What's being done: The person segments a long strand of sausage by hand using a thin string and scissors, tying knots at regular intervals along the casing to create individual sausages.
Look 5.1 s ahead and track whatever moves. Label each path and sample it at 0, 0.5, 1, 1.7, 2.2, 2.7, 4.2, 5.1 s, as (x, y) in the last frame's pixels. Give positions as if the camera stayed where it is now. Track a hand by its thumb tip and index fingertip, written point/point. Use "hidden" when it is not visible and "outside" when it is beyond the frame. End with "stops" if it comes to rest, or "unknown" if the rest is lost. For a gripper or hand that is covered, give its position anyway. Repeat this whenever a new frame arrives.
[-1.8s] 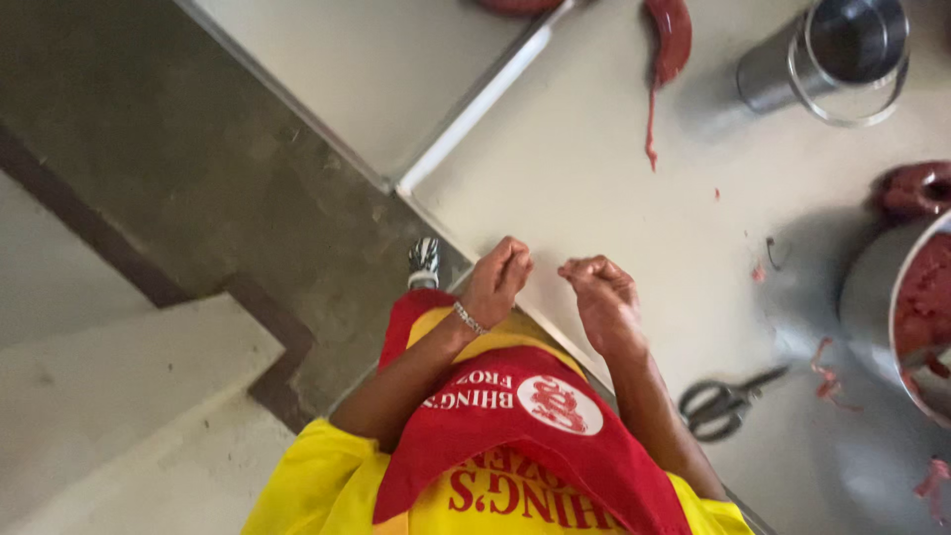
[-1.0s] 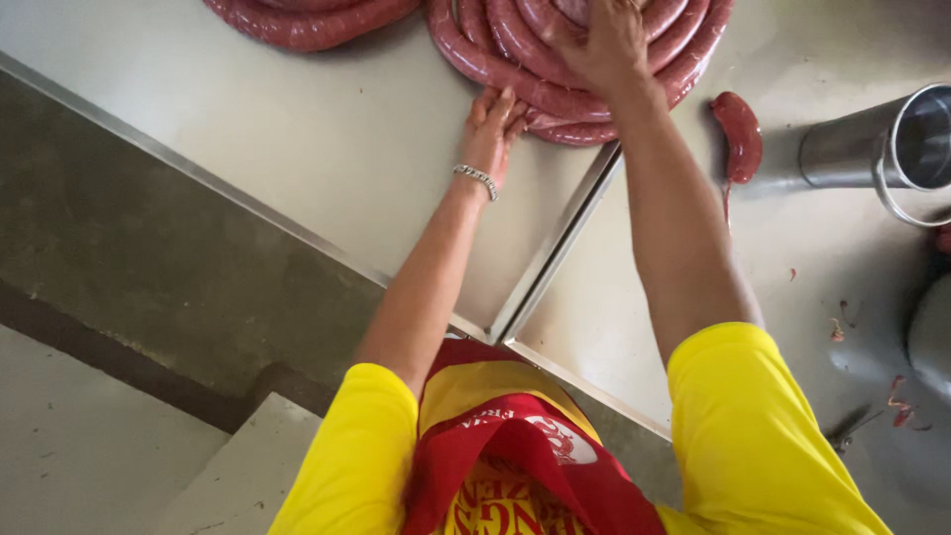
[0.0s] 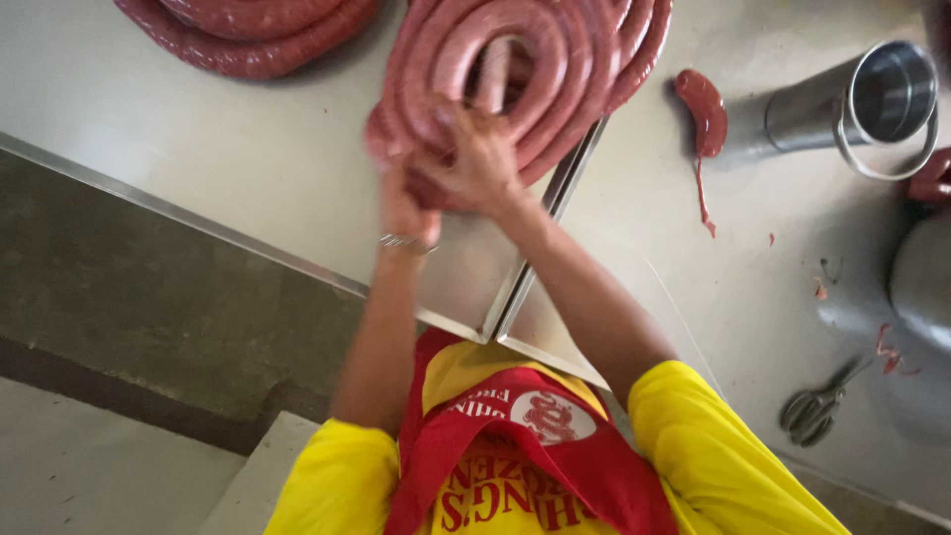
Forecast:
long coiled raw sausage: (498, 89) (386, 202) (446, 239) (420, 257) (471, 298) (498, 303) (489, 318) (483, 323)
thin white string: (672, 309) (751, 429) outside hidden hidden hidden (717, 488) (675, 416)
left hand: (398, 147)/(418, 126) (305, 251)/(254, 245) (624, 345)/(637, 318) (579, 396)/(585, 370) (645, 376)/(648, 339) (654, 409)/(662, 391) (661, 430)/(655, 439) (659, 430)/(653, 401)
right hand: (411, 157)/(435, 97) (405, 312)/(407, 248) outside (699, 445)/(752, 410) (662, 386)/(669, 361) (673, 407)/(669, 399) (791, 527)/(783, 533) (681, 434)/(674, 432)

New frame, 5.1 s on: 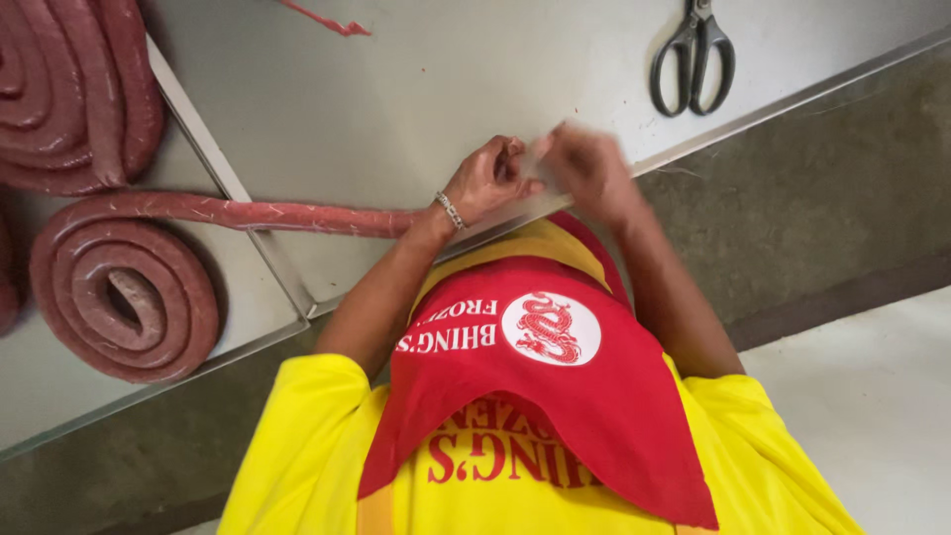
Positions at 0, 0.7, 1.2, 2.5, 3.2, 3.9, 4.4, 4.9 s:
long coiled raw sausage: (156, 275) (133, 249) (152, 268) (172, 272) (157, 230) (168, 227) (177, 241) (175, 270)
black-handled scissors: (695, 42) (695, 42) (695, 42) (695, 42) (571, 153) (659, 116) outside outside
thin white string: (535, 156) (528, 187) hidden (654, 199) (473, 77) hidden hidden hidden
left hand: (535, 184)/(518, 160) (486, 166)/(497, 171) (521, 183)/(522, 148) (503, 124)/(511, 118) (491, 27)/(498, 21) (468, 35)/(471, 34) (561, 134)/(567, 121) (550, 153)/(560, 151)
right hand: (538, 172)/(541, 174) (642, 246)/(622, 238) (530, 200)/(516, 168) (764, 140)/(776, 141) (569, 200)/(591, 156) (659, 150)/(681, 138) (597, 123)/(598, 79) (534, 165)/(505, 157)

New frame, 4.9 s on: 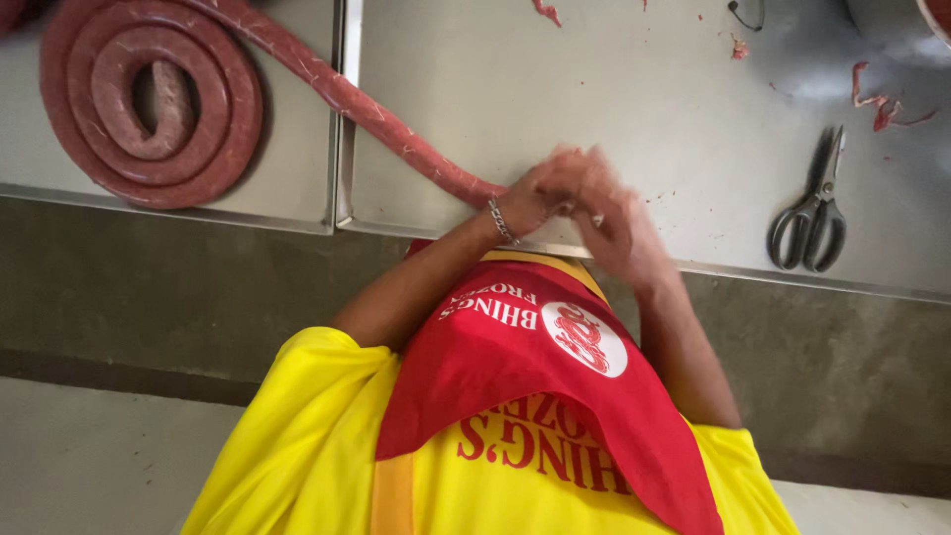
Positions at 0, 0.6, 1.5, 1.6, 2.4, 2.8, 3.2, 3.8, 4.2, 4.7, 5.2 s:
long coiled raw sausage: (186, 104) (186, 87) (229, 93) (233, 92) (314, 105) (316, 107) (311, 104) (296, 100) (284, 96) (263, 98) (273, 105)
thin white string: hidden hidden hidden hidden (726, 214) (723, 207) (723, 225) (678, 227) hidden hidden hidden
left hand: (592, 201)/(599, 204) (545, 174)/(551, 182) (400, 138)/(407, 89) (401, 124)/(400, 90) (554, 229)/(515, 201) (572, 231)/(551, 191) (554, 211)/(550, 193) (536, 127)/(544, 166) (543, 126)/(543, 162) (540, 110)/(552, 145) (503, 66)/(517, 86)
right hand: (580, 203)/(561, 183) (549, 196)/(568, 158) (514, 216)/(541, 153) (516, 206)/(537, 150) (575, 224)/(587, 163) (575, 211)/(592, 156) (741, 236)/(814, 187) (706, 179)/(751, 115) (642, 68)/(662, 11) (566, 223)/(577, 186) (483, 165)/(501, 134)

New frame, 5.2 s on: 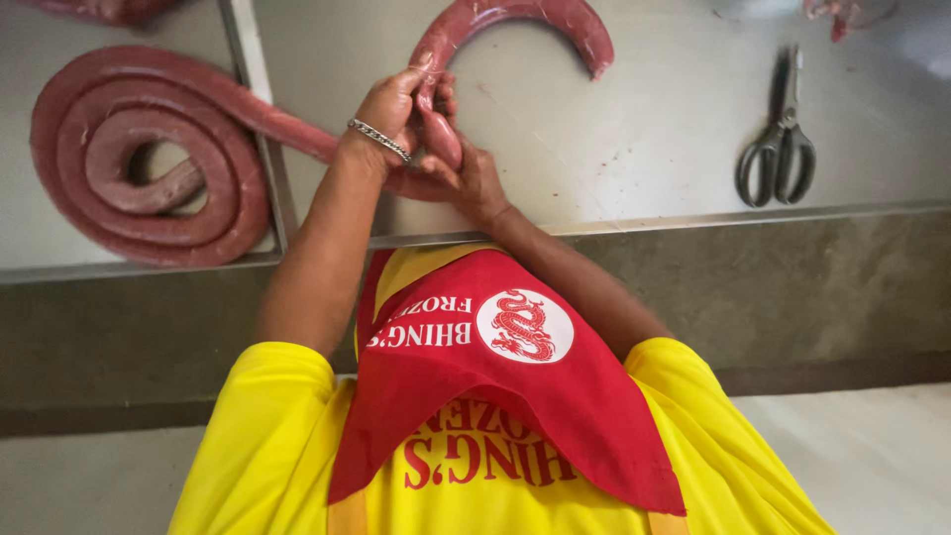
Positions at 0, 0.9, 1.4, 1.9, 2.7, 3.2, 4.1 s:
long coiled raw sausage: (193, 149) (189, 139) (191, 135) (184, 138) (175, 139) (175, 126) (173, 140)
thin white string: hidden hidden hidden hidden (540, 181) (533, 163) (550, 199)
left hand: (422, 55)/(442, 72) (432, 97)/(449, 121) (442, 114)/(452, 142) (449, 113)/(454, 143) (470, 143)/(475, 155) (463, 135)/(464, 148) (475, 146)/(476, 172)
right hand: (425, 162)/(439, 125) (499, 140)/(501, 141) (590, 224)/(582, 221) (766, 244)/(748, 268) (678, 188)/(702, 161) (564, 186)/(549, 149) (745, 215)/(748, 193)

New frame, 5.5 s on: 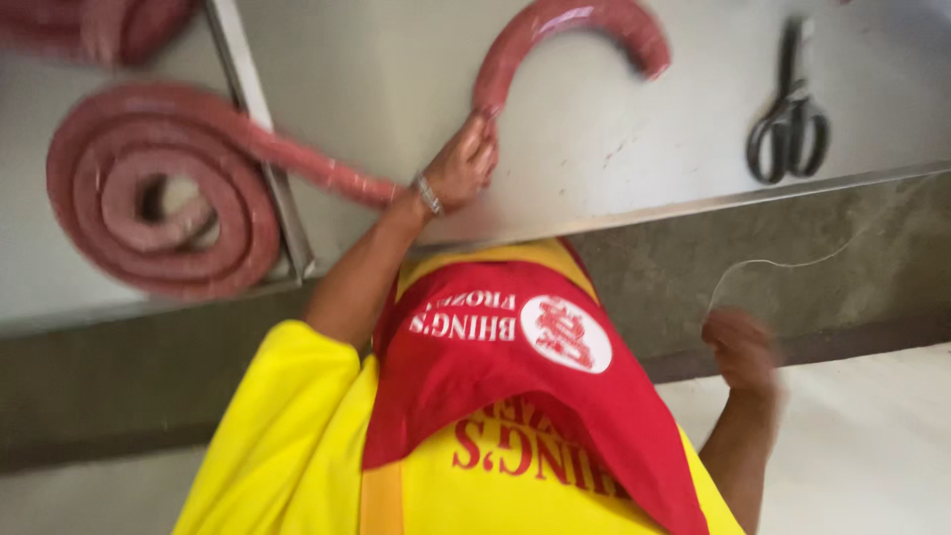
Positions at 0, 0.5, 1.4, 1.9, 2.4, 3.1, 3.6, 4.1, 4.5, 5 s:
long coiled raw sausage: (215, 186) (219, 158) (175, 176) (177, 194) (221, 164) (286, 179) (266, 184) stops
black-handled scissors: (791, 111) (791, 111) (791, 111) (791, 111) (791, 111) (808, 155) (634, 207) (605, 199) (594, 184) (809, 141)
thin white string: (743, 265) (744, 177) (565, 188) (673, 297) (795, 331) (645, 233) (542, 164) hidden hidden hidden
left hand: (499, 139)/(500, 133) (513, 163)/(518, 152) (509, 120)/(512, 112) (474, 109)/(478, 109) (537, 176)/(519, 151) (523, 167)/(525, 171) (525, 167)/(528, 174) (525, 165)/(529, 171) (537, 182)/(540, 186) (555, 188)/(569, 191)
right hand: (683, 333)/(679, 326) (612, 90)/(664, 20) (635, 250)/(635, 229) (707, 351)/(698, 353) (824, 377)/(809, 386) (774, 191)/(794, 177) (599, 220)/(629, 190) (589, 216)/(612, 198) (585, 200)/(613, 183) (757, 174)/(784, 163)

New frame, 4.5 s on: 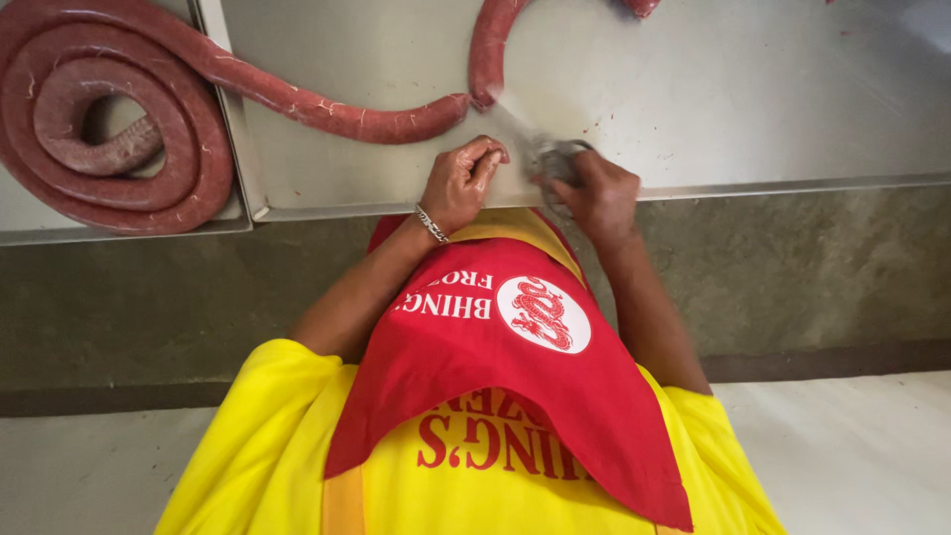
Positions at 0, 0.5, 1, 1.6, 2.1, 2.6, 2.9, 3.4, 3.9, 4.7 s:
long coiled raw sausage: (171, 116) (171, 116) (171, 116) (171, 116) (171, 116) (248, 152) (305, 131) (171, 99) (134, 92) (161, 107)
black-handled scissors: (542, 152) (774, 124) (690, 200) stops
thin white string: hidden hidden (491, 180) (511, 188) (492, 155) hidden hidden hidden (665, 145) (711, 231)
left hand: (495, 155)/(499, 159) (513, 161)/(527, 166) (484, 153)/(499, 153) (503, 178)/(516, 179) (470, 172)/(479, 166) (422, 191)/(421, 169) (366, 196)/(314, 155) (122, 183)/(89, 132) (402, 147)/(400, 122) (444, 151)/(407, 109)
right hand: (548, 179)/(577, 162) (725, 162)/(752, 152) (510, 213)/(499, 210) (505, 198)/(505, 190) (531, 169)/(518, 130) (489, 147)/(525, 70) (499, 161)/(539, 83) (522, 170)/(567, 99) (678, 50)/outside (924, 263)/outside

